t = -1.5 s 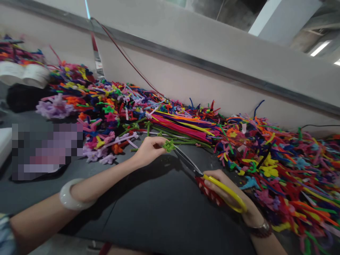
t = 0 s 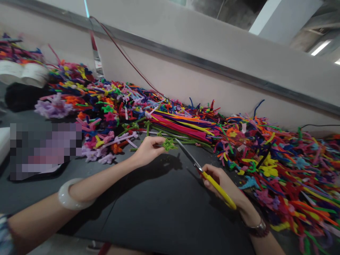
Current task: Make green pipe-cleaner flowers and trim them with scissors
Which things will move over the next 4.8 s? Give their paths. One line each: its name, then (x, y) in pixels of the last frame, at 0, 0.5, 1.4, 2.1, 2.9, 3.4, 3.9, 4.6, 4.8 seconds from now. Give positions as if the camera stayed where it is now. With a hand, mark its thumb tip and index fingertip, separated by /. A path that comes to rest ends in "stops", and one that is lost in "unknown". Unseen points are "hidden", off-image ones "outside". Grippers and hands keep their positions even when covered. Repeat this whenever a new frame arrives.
left hand: (165, 149)/(170, 150) (168, 149)/(171, 151) (172, 147)/(173, 146) (167, 151)/(170, 154) (172, 147)/(170, 154) (173, 148)/(171, 154) (172, 147)/(172, 153) (169, 146)/(170, 151) (169, 147)/(170, 151)
right hand: (199, 181)/(204, 180) (196, 187)/(205, 183) (207, 182)/(204, 182) (204, 188)/(202, 185) (205, 187)/(202, 187) (204, 186)/(205, 188) (206, 181)/(205, 183) (194, 185)/(201, 169) (193, 186)/(201, 170)

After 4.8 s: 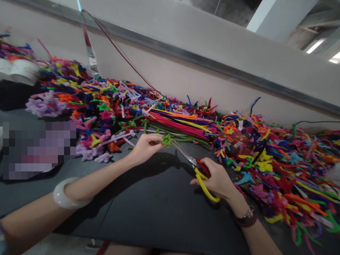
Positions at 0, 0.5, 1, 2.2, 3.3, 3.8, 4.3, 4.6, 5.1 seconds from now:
scissors with yellow and red handles: (198, 168) (198, 167) (198, 168) (198, 160) (205, 156) (209, 167) (203, 174) stops
right hand: (191, 182)/(198, 167) (191, 180)/(200, 169) (192, 180)/(201, 167) (199, 166)/(205, 161) (202, 162)/(207, 159) (210, 169)/(205, 173) (204, 180)/(202, 182) (203, 181)/(201, 185) (199, 181)/(204, 185)

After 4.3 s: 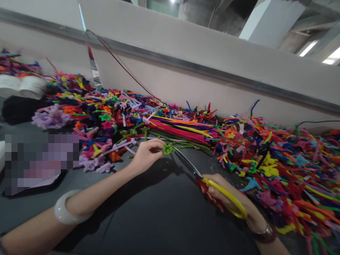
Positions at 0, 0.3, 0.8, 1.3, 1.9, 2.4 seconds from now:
right hand: (207, 188)/(205, 190) (206, 190)/(204, 194) (202, 190)/(208, 193) (202, 188)/(207, 190) (207, 197)/(208, 195) (205, 197)/(206, 196)

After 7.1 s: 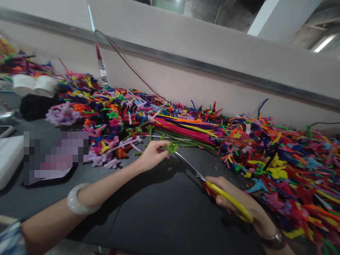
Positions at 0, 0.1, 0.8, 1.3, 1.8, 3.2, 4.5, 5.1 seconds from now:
green pipe-cleaner flower: (172, 148) (173, 148) (172, 147) (173, 149) (173, 150) (173, 152) (175, 154) (175, 155)
scissors with yellow and red handles: (209, 184) (209, 185) (209, 183) (210, 182) (209, 182) (211, 183) (206, 170) (210, 166)
left hand: (172, 151)/(178, 149) (171, 152)/(178, 151) (171, 149)/(173, 153) (169, 151)/(171, 154) (169, 152)/(171, 156) (176, 156)/(178, 155) stops

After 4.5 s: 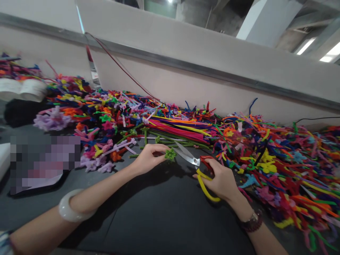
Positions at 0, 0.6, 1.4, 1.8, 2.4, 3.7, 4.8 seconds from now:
green pipe-cleaner flower: (170, 154) (170, 155) (167, 148) (165, 145) stops
left hand: (169, 155)/(171, 157) (166, 155)/(171, 156) (163, 150)/(164, 152) (163, 149)/(161, 149) (165, 151)/(161, 152) stops
right hand: (198, 172)/(202, 159) (199, 170)/(204, 159) (195, 178)/(200, 164) (194, 178)/(200, 164) (195, 176)/(201, 164) (198, 171)/(204, 160) (198, 171)/(204, 163)

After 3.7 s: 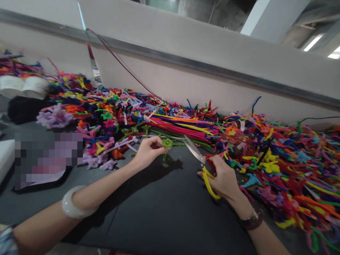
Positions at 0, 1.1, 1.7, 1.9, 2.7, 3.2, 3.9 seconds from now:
scissors with yellow and red handles: (206, 164) (204, 164) (201, 165) (205, 163) (198, 171) (199, 168) (198, 172)
left hand: (169, 149)/(162, 149) (169, 149)/(162, 149) (166, 149)/(166, 146) (165, 149)/(166, 147) (160, 149)/(163, 147) (160, 149)/(162, 147) (164, 149)/(163, 149)
right hand: (200, 170)/(206, 159) (200, 170)/(206, 162) (198, 170)/(203, 163) (199, 168)/(204, 162) (195, 177)/(200, 170) (196, 174)/(201, 168) (195, 178)/(199, 171)

